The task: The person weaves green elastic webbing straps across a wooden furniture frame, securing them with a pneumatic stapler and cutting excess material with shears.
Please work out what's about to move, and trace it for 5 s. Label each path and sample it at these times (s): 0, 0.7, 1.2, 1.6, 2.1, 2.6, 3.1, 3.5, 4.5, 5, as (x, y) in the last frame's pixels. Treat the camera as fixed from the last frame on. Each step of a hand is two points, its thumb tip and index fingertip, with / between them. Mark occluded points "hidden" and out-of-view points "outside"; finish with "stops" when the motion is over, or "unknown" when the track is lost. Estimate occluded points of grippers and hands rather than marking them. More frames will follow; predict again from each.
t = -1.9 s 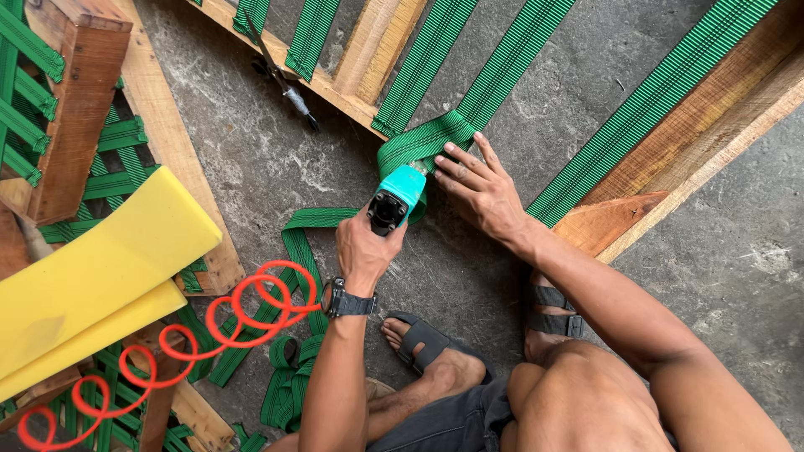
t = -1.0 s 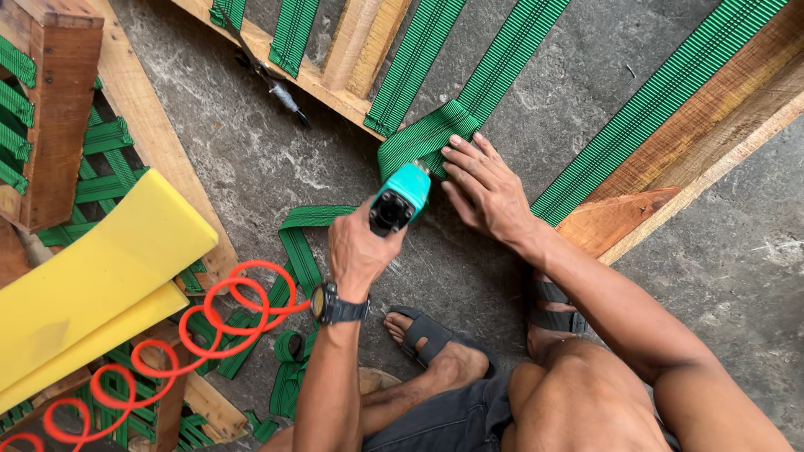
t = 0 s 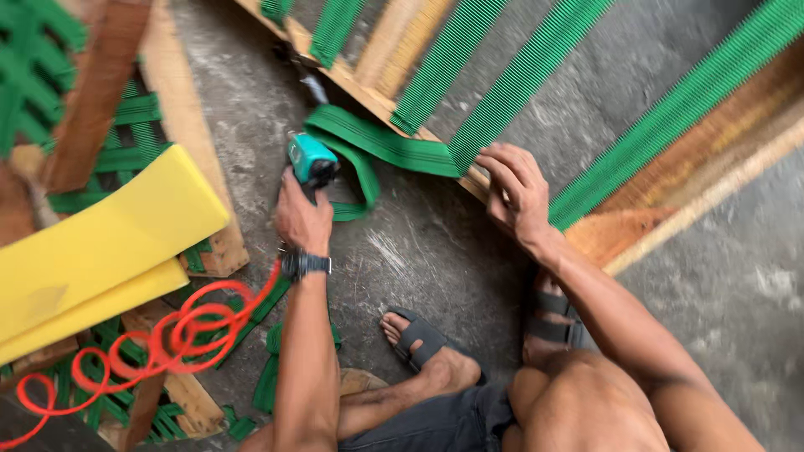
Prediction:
teal pneumatic stapler: (312, 161) (265, 218) stops
black-handled shears: (305, 73) (262, 44) (441, 257) (362, 269) (320, 175) (309, 295) outside (274, 27) stops
long green webbing strap: (383, 144) (383, 144) (383, 144) (350, 216) (341, 185) (395, 222) (389, 335) (372, 322) (463, 292) (484, 283)
orange coiled air hose: (163, 345) (170, 329) stops
left hand: (327, 191)/(300, 176) (284, 78)/(271, 65) (439, 321)/(422, 281) (361, 289)/(344, 273) (295, 166)/(294, 156) (310, 313)/(306, 291) (299, 27)/(288, 16) (354, 291)/(361, 254) (463, 284)/(470, 262) (480, 271)/(483, 261)
right hand: (492, 171)/(481, 156) (471, 221)/(461, 204) (432, 240)/(429, 230) (367, 190)/(354, 171) (368, 179)/(342, 166) (440, 206)/(414, 190) (437, 330)/(420, 305) (401, 341)/(391, 292) (497, 274)/(503, 264) (495, 282)/(501, 273)

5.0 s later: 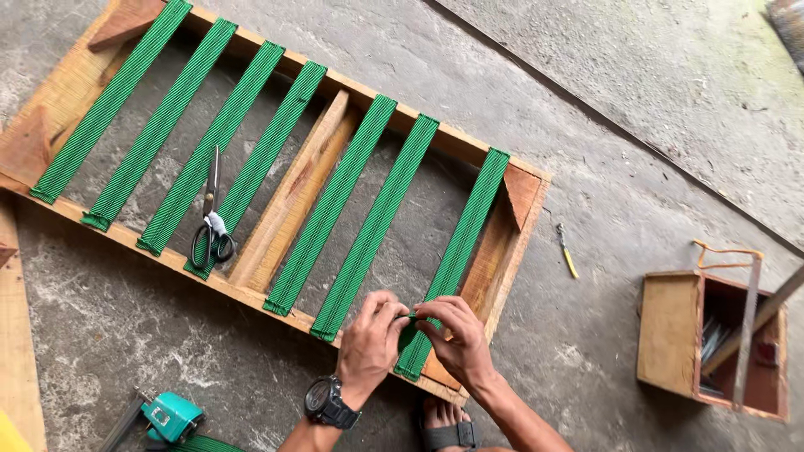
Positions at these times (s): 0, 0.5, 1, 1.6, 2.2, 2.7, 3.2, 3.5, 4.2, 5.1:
teal pneumatic stapler: (166, 421) (166, 421) (166, 421) (166, 421) (138, 413) (392, 143) (454, 117) (455, 118) (461, 125) outside
long green webbing strap: (412, 321) (408, 219) (411, 204) (385, 255) (414, 240) (455, 208) (494, 166) (496, 176) (496, 176) (329, 401)
orange coiled air hose: outside outside outside outside outside (327, 228) (374, 183) (367, 185) (342, 207) outside
left hand: (405, 316)/(404, 308) (409, 235)/(403, 222) (386, 283)/(381, 287) (261, 337)/(264, 338) (148, 449)/outside (405, 175)/(376, 154) (452, 148)/(441, 154) (453, 146)/(439, 150) (453, 155)/(438, 157) (343, 368)/(333, 352)
right hand: (418, 326)/(419, 311) (437, 205)/(437, 203) (459, 132)/(457, 125) (463, 129)/(461, 125) (471, 147)/(471, 140) (467, 146)/(468, 137) (466, 141)/(466, 133) (475, 142)/(474, 127) (485, 152)/(482, 117) (401, 363)/(393, 336)

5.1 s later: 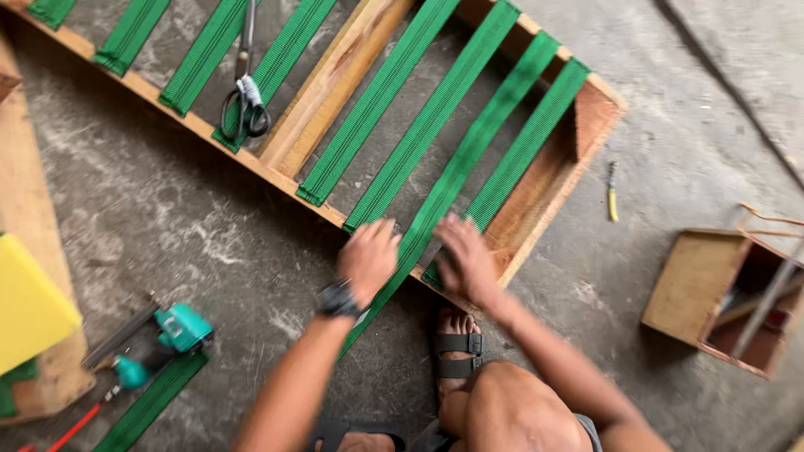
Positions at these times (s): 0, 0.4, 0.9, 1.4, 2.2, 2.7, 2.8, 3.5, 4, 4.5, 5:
teal pneumatic stapler: (170, 336) (170, 336) (170, 336) (170, 336) (170, 336) (170, 336) (170, 336) (178, 350) (252, 267) (422, 202) (428, 210)
long green webbing strap: (415, 239) (393, 240) (372, 264) (393, 264) (364, 295) (365, 294) (368, 294) (351, 322) (337, 328) (379, 274) (374, 280)
orange coiled air hose: (73, 431) (73, 431) (73, 431) (73, 431) (73, 431) (73, 431) (73, 431) outside (146, 359) (364, 214) (377, 220)
left hand: (394, 240)/(385, 224) (412, 233)/(394, 245) (404, 251)/(397, 262) (426, 256)/(420, 256) (373, 303)/(369, 315) (367, 308)/(364, 321) (367, 312)/(365, 324) (192, 392)/(157, 369) (250, 324)/(233, 330) (384, 282)/(369, 271) (388, 285)/(371, 271)
right hand: (449, 245)/(446, 219) (430, 258)/(435, 229) (397, 249)/(369, 232) (397, 251)/(386, 246) (348, 290)/(385, 282) (346, 280)/(376, 282) (347, 292)/(378, 291) (346, 286)/(332, 287) (337, 302)/(333, 302) (321, 311)/(315, 311) (314, 314)/(312, 314)

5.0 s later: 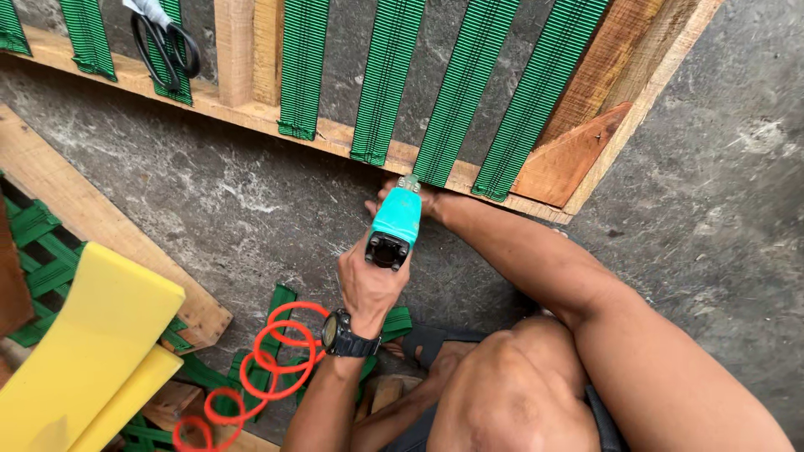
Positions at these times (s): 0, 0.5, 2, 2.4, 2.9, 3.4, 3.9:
teal pneumatic stapler: (393, 227) (399, 236) (310, 256) (392, 213) (407, 205) (417, 196) (275, 206)
long green webbing strap: (430, 178) (425, 182) (368, 213) (388, 74) (394, 70) (384, 67) (399, 64)
orange coiled air hose: (258, 370) (273, 383) (220, 420) (240, 408) (231, 395) (246, 410) (190, 392)
left hand: (408, 245)/(389, 226) (409, 251)/(390, 244) (338, 250)/(309, 260) (403, 218)/(382, 221) (412, 214)/(393, 209) (417, 208)/(399, 200) (297, 222)/(259, 198)
right hand: (378, 215)/(378, 212) (374, 219)/(379, 214) (361, 181)/(382, 178) outside/(411, 47) outside/(412, 43) outside/(404, 44) outside/(418, 39)

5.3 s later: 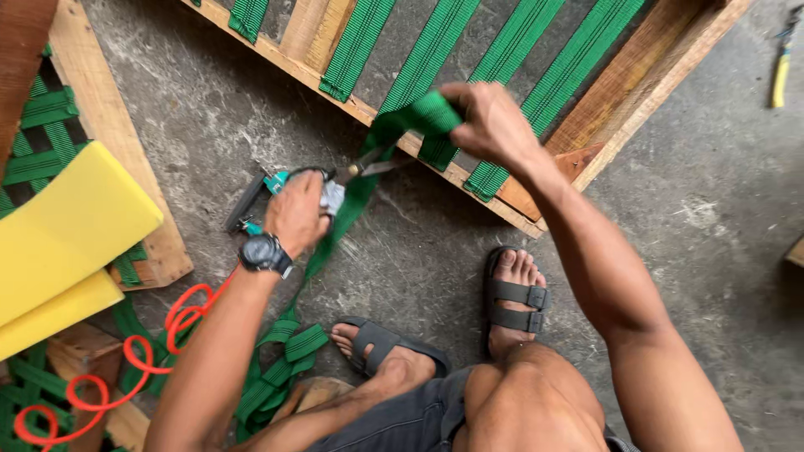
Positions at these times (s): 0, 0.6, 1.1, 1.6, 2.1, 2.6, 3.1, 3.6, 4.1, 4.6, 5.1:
teal pneumatic stapler: (266, 198) (266, 198) (266, 198) (266, 198) (266, 198) (266, 198) (286, 220) (384, 211) (405, 201) (264, 183) (211, 233)
black-handled shears: (345, 178) (371, 168) (265, 272) (247, 254) (215, 207) (225, 184) (231, 149) stops
long green webbing strap: (415, 116) (423, 109) (340, 232) stops
wooden frame with green straps: (427, 56) (427, 56) (427, 56) (427, 56) (427, 56) (427, 56) (427, 56) (427, 56) (427, 56) (427, 56) outside
orange coiled air hose: (126, 364) (126, 364) (126, 364) (126, 364) (126, 364) (126, 364) (130, 355) (217, 331) (186, 341) (174, 319) (179, 369)
left hand: (326, 215)/(321, 184) (341, 170)/(336, 164) (248, 295)/(245, 278) (240, 284)/(229, 264) (234, 237)/(215, 231) (245, 219)/(231, 209) (303, 231)/(279, 217) (391, 236)/(376, 229) (401, 227)/(387, 209) (280, 208)/(254, 186) (397, 179)/(376, 164)
right hand: (437, 123)/(428, 119) (422, 107)/(418, 103) (438, 176)/(432, 169) (427, 157)/(432, 155) (593, 186)/(610, 175) (431, 241)/(415, 219) (646, 237)/(679, 220) (655, 282)/(697, 267) (674, 280)/(721, 266) (685, 278)/(730, 267) (562, 131)/(571, 134)

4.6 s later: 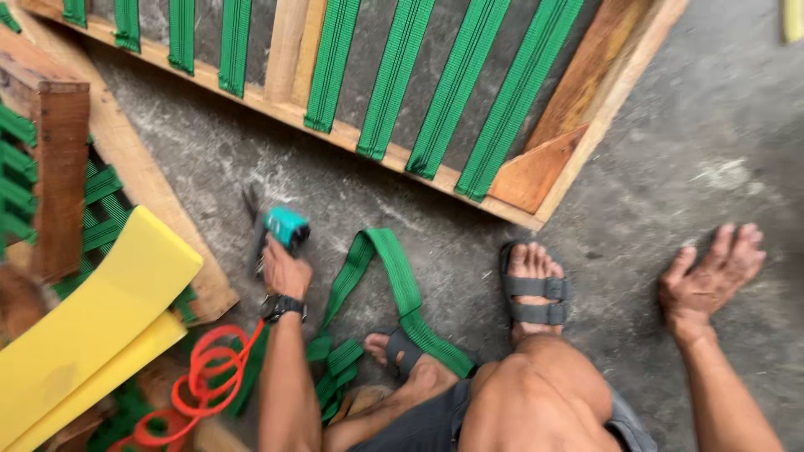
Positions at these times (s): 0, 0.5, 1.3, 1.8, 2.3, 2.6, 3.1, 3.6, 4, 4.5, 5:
teal pneumatic stapler: (283, 232) (164, 425) stops
long green webbing strap: (381, 242) (381, 242) (381, 242) (381, 242) (381, 242) (432, 270) (403, 296) (294, 379) outside stops
wooden frame with green straps: (345, 56) (241, 60) outside outside (215, 204) (215, 204) (215, 204) (215, 204) (255, 82) (206, 110) (227, 72)
orange coiled air hose: (207, 377) outside stops
left hand: (298, 257)/(273, 240) (404, 201)/(383, 197) (294, 74)/(282, 66) (353, 145)/(329, 117) (363, 277)/(359, 269) (415, 320)/(421, 303) (406, 277)/(399, 291) (342, 298)/(349, 308) (362, 277)/(375, 270) (322, 280)/(330, 282) (398, 261)/(390, 259)
right hand: (690, 248)/(727, 228) (538, 132)/(547, 133) (480, 49)/(486, 49) (405, 73)/(402, 58) (436, 252)/(436, 242) (437, 366)/(432, 336) (420, 317)/(416, 286) (385, 289)/(375, 280) (487, 94)/(506, 61) (460, 167)/(464, 142) (394, 69)/(411, 50)

